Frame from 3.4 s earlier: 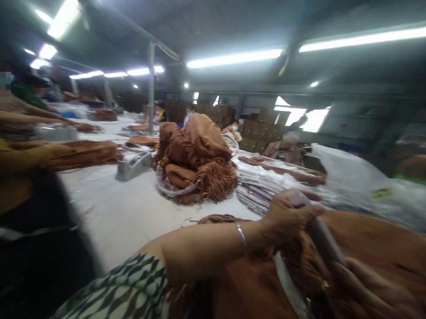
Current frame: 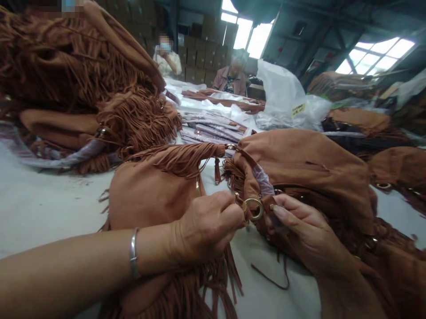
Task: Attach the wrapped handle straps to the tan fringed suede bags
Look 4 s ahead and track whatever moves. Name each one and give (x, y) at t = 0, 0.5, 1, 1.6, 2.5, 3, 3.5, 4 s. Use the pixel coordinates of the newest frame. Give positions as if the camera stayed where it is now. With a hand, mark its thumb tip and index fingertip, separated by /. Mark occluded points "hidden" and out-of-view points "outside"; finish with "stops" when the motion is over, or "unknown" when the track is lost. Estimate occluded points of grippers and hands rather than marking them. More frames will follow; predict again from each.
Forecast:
tan fringed suede bag: (166, 208) (165, 214) (165, 211) (165, 212) (176, 238) (170, 244) (168, 219) (174, 232)
plastic-wrapped handle strap: (263, 181) (263, 186) (267, 189) (265, 191) (265, 192) (265, 188) (265, 189) (270, 190)
left hand: (236, 219)/(232, 224) (247, 234)/(239, 214) (266, 235)/(259, 218) (263, 233)/(262, 213) (259, 213)/(262, 218) (272, 244)/(271, 211) (274, 237)/(268, 214) (230, 169)/(242, 177)
right hand: (273, 207)/(267, 209) (266, 215)/(268, 213) (275, 219)/(273, 219) (290, 200)/(278, 213) (265, 205)/(270, 213) (272, 208)/(271, 213) (276, 212)/(275, 216) (276, 205)/(267, 200)

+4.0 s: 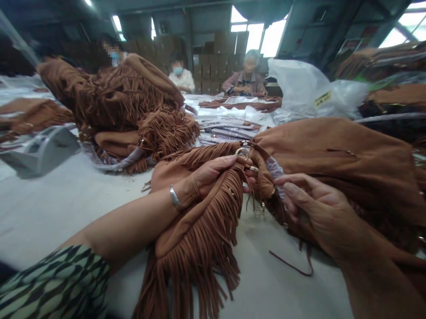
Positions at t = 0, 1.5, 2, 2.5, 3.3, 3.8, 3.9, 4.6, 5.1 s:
tan fringed suede bag: (196, 217) (194, 217) (195, 221) (195, 224) (195, 224) (196, 222) (191, 196) (189, 215) (188, 201)
plastic-wrapped handle strap: (276, 173) (289, 175) (283, 168) (281, 171) (288, 175) (280, 173) (281, 174) (290, 182) (276, 174)
left hand: (239, 158)/(250, 165) (242, 161)/(259, 169) (250, 166)/(258, 181) (264, 181)/(265, 195) (259, 185)/(262, 206) (273, 196)/(269, 220) (276, 205)/(269, 213) (285, 214)/(262, 204) (256, 204)/(245, 201)
right hand: (281, 184)/(276, 184) (261, 193)/(265, 199) (285, 183)/(281, 197) (275, 191)/(273, 205) (273, 198)/(277, 213) (269, 197)/(277, 208) (270, 197)/(278, 206) (276, 204)/(276, 208) (259, 197)/(265, 206)

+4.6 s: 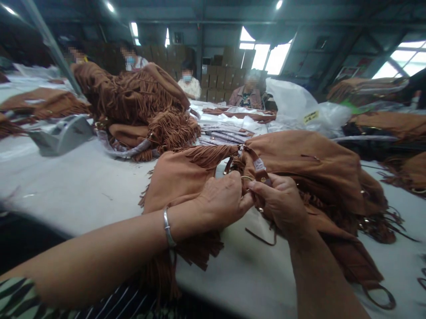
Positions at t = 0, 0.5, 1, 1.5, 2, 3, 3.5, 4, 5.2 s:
tan fringed suede bag: (186, 188) (185, 182) (184, 180) (184, 178) (185, 178) (186, 178) (185, 180) stops
left hand: (255, 189)/(242, 186) (238, 188)/(231, 186) (236, 182)/(230, 175) (232, 176)/(227, 176) (231, 182)/(228, 178) (237, 196)/(239, 182) (238, 194)/(232, 193) (234, 184)/(228, 182) (234, 192)/(229, 186)
right hand: (249, 181)/(250, 186) (239, 179)/(244, 188) (239, 187)/(244, 198) (247, 179)/(247, 191) (239, 188)/(244, 201) (242, 186)/(244, 193) (243, 182)/(253, 194) (243, 178)/(246, 193) (236, 180)/(239, 186)

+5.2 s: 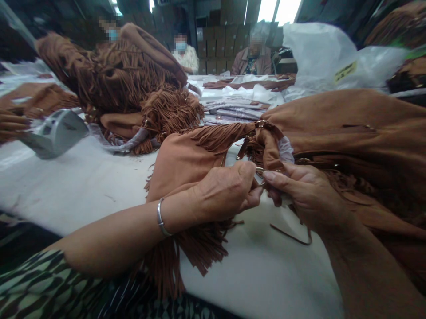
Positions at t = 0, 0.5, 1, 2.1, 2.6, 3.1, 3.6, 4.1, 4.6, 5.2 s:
tan fringed suede bag: (190, 177) (187, 176) (188, 176) (185, 176) (183, 176) (184, 174) (185, 172) (180, 174) (181, 172) (184, 170)
plastic-wrapped handle strap: (286, 152) (286, 158) (300, 161) (286, 160) (288, 163) (283, 161) (279, 155) (277, 154) stops
left hand: (257, 186)/(249, 178) (256, 178)/(246, 173) (257, 180)/(244, 176) (248, 177)/(243, 175) (251, 177)/(240, 176) (245, 175)/(243, 173) (247, 175)/(242, 169) (248, 175)/(244, 171) (249, 176)/(245, 170) (252, 187)/(246, 179)
right hand: (262, 172)/(264, 179) (261, 198)/(270, 208) (264, 190)/(269, 199) (256, 182)/(262, 197) (256, 190)/(261, 197) (257, 184)/(263, 196) (256, 178)/(259, 193) (258, 173)/(256, 186) (261, 171)/(257, 178) (261, 175)/(261, 188)

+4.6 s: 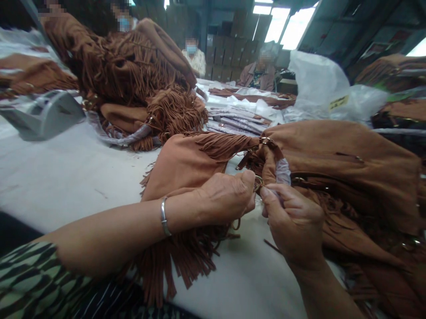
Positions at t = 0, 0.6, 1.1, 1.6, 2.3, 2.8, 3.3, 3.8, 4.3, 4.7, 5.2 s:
tan fringed suede bag: (183, 177) (185, 176) (186, 176) (183, 180) (182, 173) (181, 171) (183, 171) (181, 170) (183, 171) (186, 177) (193, 177)
left hand: (249, 190)/(246, 183) (252, 202)/(246, 192) (251, 210)/(246, 201) (254, 210)/(244, 199) (246, 201)/(238, 199) (245, 204)/(234, 204) (248, 212)/(231, 211) (242, 205)/(234, 207) (247, 213)/(236, 214) (260, 195)/(247, 203) (257, 192)/(251, 203)
right hand: (264, 188)/(259, 194) (263, 192)/(261, 204) (259, 196)/(262, 205) unknown

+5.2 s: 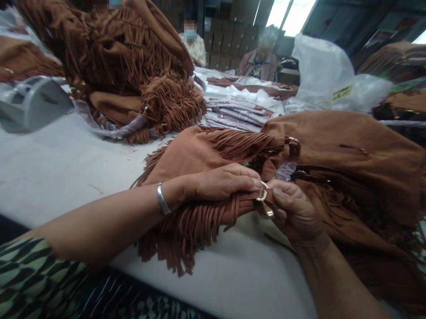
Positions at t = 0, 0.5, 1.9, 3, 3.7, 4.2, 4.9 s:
tan fringed suede bag: (193, 170) (188, 177) (183, 172) (184, 170) (180, 176) (178, 175) (183, 172)
plastic-wrapped handle strap: (286, 170) (306, 169) (293, 182) (275, 190) (263, 189) (275, 187) (260, 191)
left hand: (262, 185)/(256, 197) (266, 186)/(253, 195) (256, 194)/(249, 195) (257, 197)/(239, 198) (241, 199)/(239, 200) (245, 203)/(239, 206) (252, 214)/(245, 211)
right hand: (272, 189)/(267, 199) (271, 192)/(270, 202) (271, 202)/(270, 209) (257, 192)/(264, 208) (251, 184)/(261, 210) (255, 193)/(257, 218) (245, 184)/(258, 214)

